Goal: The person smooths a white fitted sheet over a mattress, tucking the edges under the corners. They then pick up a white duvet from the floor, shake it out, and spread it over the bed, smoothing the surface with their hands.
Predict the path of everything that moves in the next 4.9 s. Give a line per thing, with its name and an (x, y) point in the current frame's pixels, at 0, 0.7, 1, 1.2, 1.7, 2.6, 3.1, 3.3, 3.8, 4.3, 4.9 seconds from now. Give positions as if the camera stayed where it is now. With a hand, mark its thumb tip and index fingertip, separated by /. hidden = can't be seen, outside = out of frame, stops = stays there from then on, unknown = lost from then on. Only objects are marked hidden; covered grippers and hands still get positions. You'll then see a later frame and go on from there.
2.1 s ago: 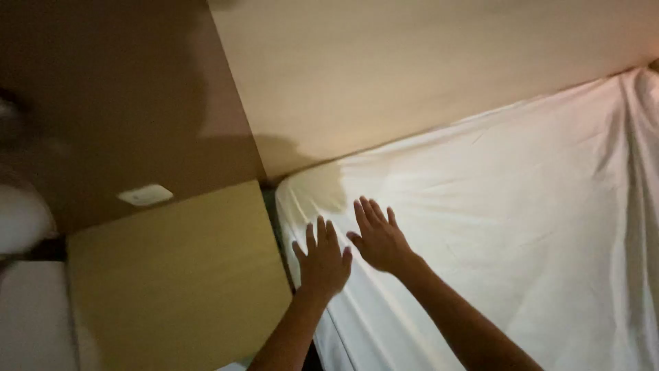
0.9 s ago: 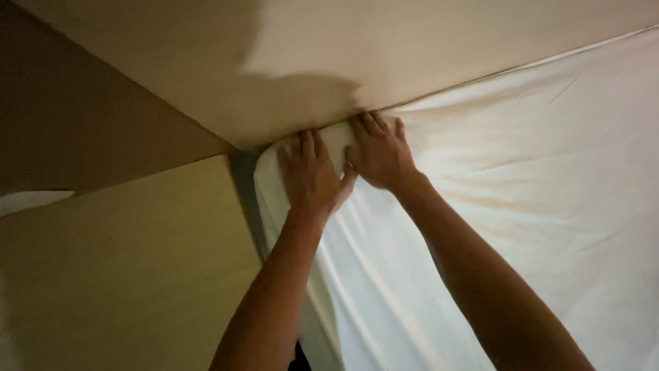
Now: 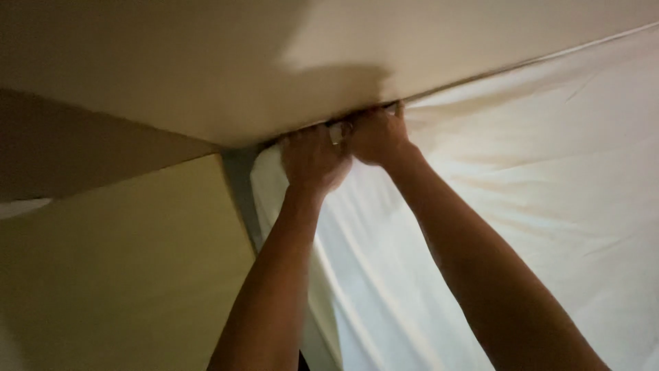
white fitted sheet: (505, 196) (513, 192) (514, 191) (510, 192) (511, 201) (523, 226) (508, 232) (525, 252) (499, 264) (454, 242) (511, 249)
left hand: (347, 134)/(321, 127) (400, 171)/(375, 131) (412, 157)/(372, 120) (413, 157)/(369, 122) (416, 151)/(364, 129) (400, 207)/(380, 168) (396, 198)/(372, 160) (415, 251)/(388, 211) (370, 245)/(343, 209) (309, 234)/(273, 200) (411, 226)/(387, 186)
right hand: (345, 129)/(346, 117) (413, 136)/(427, 104) (408, 137)/(419, 103) (410, 133)/(421, 101) (406, 134)/(409, 115) (425, 182)/(437, 142) (403, 191)/(418, 147) (436, 228)/(457, 183) (378, 236)/(387, 191) (318, 225)/(320, 183) (427, 215)/(443, 179)

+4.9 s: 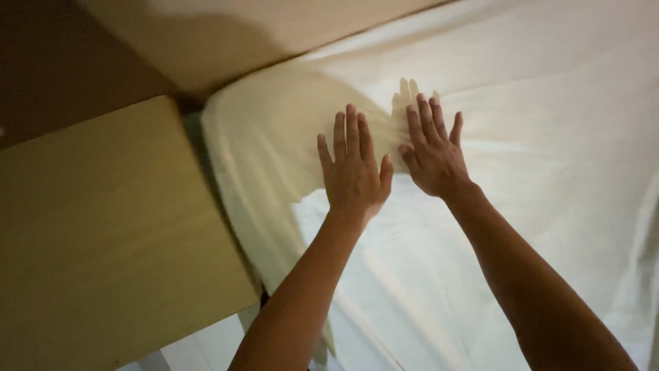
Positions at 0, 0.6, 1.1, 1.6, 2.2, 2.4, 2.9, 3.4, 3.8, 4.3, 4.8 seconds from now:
white fitted sheet: (484, 170) (432, 170) (415, 170) (504, 197) (502, 248) (495, 260) (461, 314) outside outside outside outside
left hand: (385, 154)/(357, 113) (319, 163)/(285, 123) (275, 165)/(234, 134) (402, 203)/(371, 162) (381, 248)/(350, 211) (355, 260)/(322, 224) (331, 289)/(291, 252) (316, 323)/(276, 285) (308, 361)/(273, 321) outside/(431, 332) (388, 369)/(366, 324)
right hand: (401, 147)/(413, 106) (321, 150)/(322, 105) (278, 156)/(273, 111) (413, 192)/(425, 147) (385, 241)/(389, 195) (358, 252)/(363, 208) (334, 272)/(333, 231) (328, 303)/(328, 260) (322, 325)/(318, 287) (469, 341)/(486, 302) (395, 370)/(406, 324)

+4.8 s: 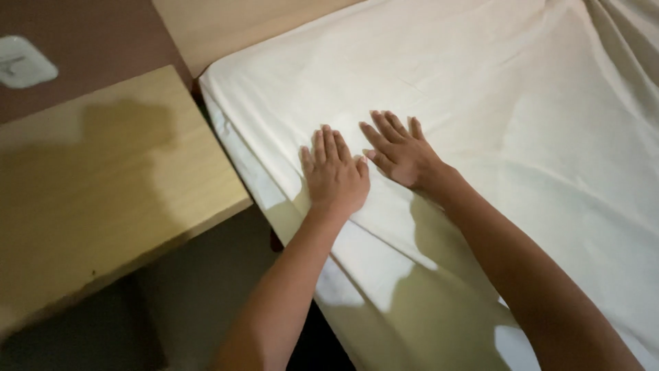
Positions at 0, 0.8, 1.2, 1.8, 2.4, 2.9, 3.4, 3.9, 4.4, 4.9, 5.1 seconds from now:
white fitted sheet: (479, 160) (443, 168) (447, 180) (458, 231) (435, 247) (417, 232) (397, 208) (414, 225) (426, 233) (416, 251) (429, 257)
left hand: (363, 159)/(335, 132) (283, 189)/(252, 165) (277, 208)/(261, 181) (283, 257)/(296, 247) (258, 262)/(273, 244) (285, 259)/(307, 237) (277, 257)/(290, 235) (273, 236)/(299, 216) (272, 234)/(291, 211) (263, 268)/(280, 250) (264, 299)/(279, 284)
right hand: (367, 154)/(364, 123) (281, 187)/(275, 155) (288, 204)/(292, 164) (307, 302)/(325, 270) (290, 305)/(305, 276) (316, 302)/(333, 271) (313, 298)/(325, 267) (295, 305)/(334, 258) (317, 310)/(319, 271) (300, 347)/(309, 306) (292, 364)/(302, 332)

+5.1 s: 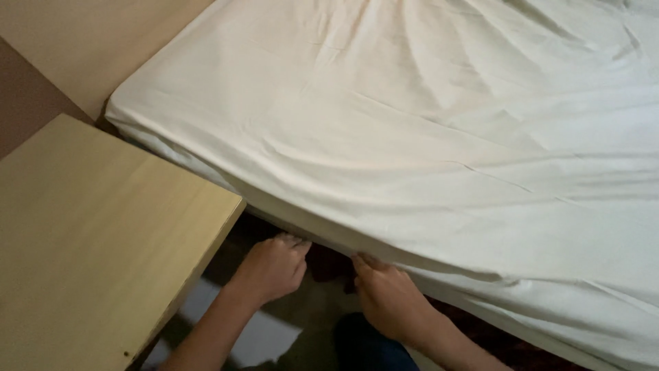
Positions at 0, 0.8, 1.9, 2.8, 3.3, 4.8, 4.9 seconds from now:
white fitted sheet: (422, 139) (407, 153) (399, 178) (436, 175) (471, 178) (521, 102) (520, 103)
left hand: (303, 256)/(307, 239) (330, 251)/(336, 234) (341, 274)/(335, 269) (436, 282)/(430, 277) (450, 290)/(445, 281) (471, 161)/(461, 133) (469, 159)/(462, 132)
right hand: (362, 282)/(354, 257) (380, 276)/(384, 245) (349, 266)/(356, 261) (434, 282)/(428, 275) (456, 291)/(449, 285) (483, 159)/(482, 124) (486, 156)/(482, 126)

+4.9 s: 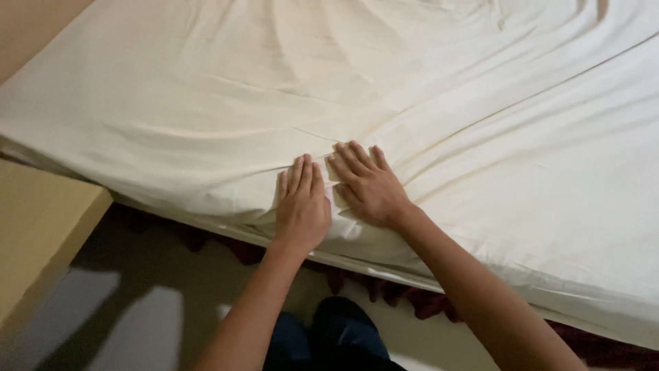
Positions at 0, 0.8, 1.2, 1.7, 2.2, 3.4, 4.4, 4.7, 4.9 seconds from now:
white fitted sheet: (366, 124) (367, 118) (360, 117) (366, 119) (354, 121) (381, 120) (391, 123) (376, 123) (365, 124)
left hand: (325, 191)/(314, 161) (314, 183)/(307, 163) (345, 182)/(327, 147) (340, 180)/(328, 151) (333, 183)/(326, 158) (400, 176)/(397, 150) (402, 208)/(392, 178) (410, 213)/(396, 181) (404, 214)/(382, 178)
right hand: (337, 189)/(331, 153) (339, 183)/(332, 161) (359, 184)/(354, 143) (359, 176)/(350, 146) (368, 171)/(352, 155) (430, 162)/(416, 137) (418, 192)/(408, 169) (423, 194)/(408, 170) (414, 194)/(399, 169)

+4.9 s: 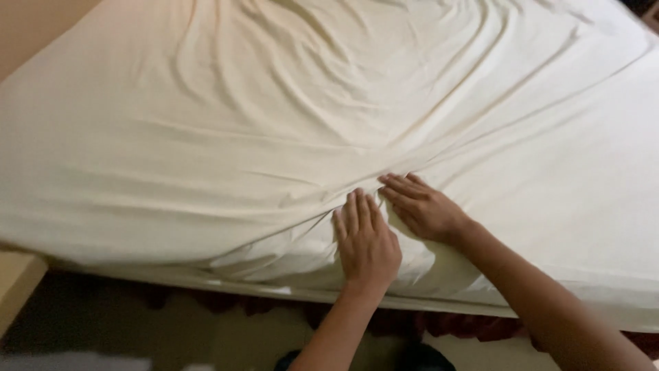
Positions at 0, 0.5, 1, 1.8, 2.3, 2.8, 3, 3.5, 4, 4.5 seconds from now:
white fitted sheet: (350, 144) (413, 123) (466, 112) (446, 131) (452, 131) (472, 138) (483, 138) (473, 133) (485, 134) (487, 128)
left hand: (388, 226)/(367, 193) (379, 195)/(360, 165) (380, 190)/(368, 165) (365, 196)/(356, 178) (371, 210)/(360, 197) (385, 232)/(376, 227) (393, 235)/(384, 225) (410, 223)/(405, 211) (411, 227)/(405, 210) (438, 210)/(434, 185)
right hand: (396, 207)/(381, 184) (389, 194)/(378, 164) (402, 187)/(389, 161) (400, 182)/(389, 160) (395, 200)/(386, 189) (415, 218)/(407, 212) (441, 221)/(423, 217) (427, 213)/(416, 199) (438, 217)/(425, 203) (455, 209)/(441, 183)

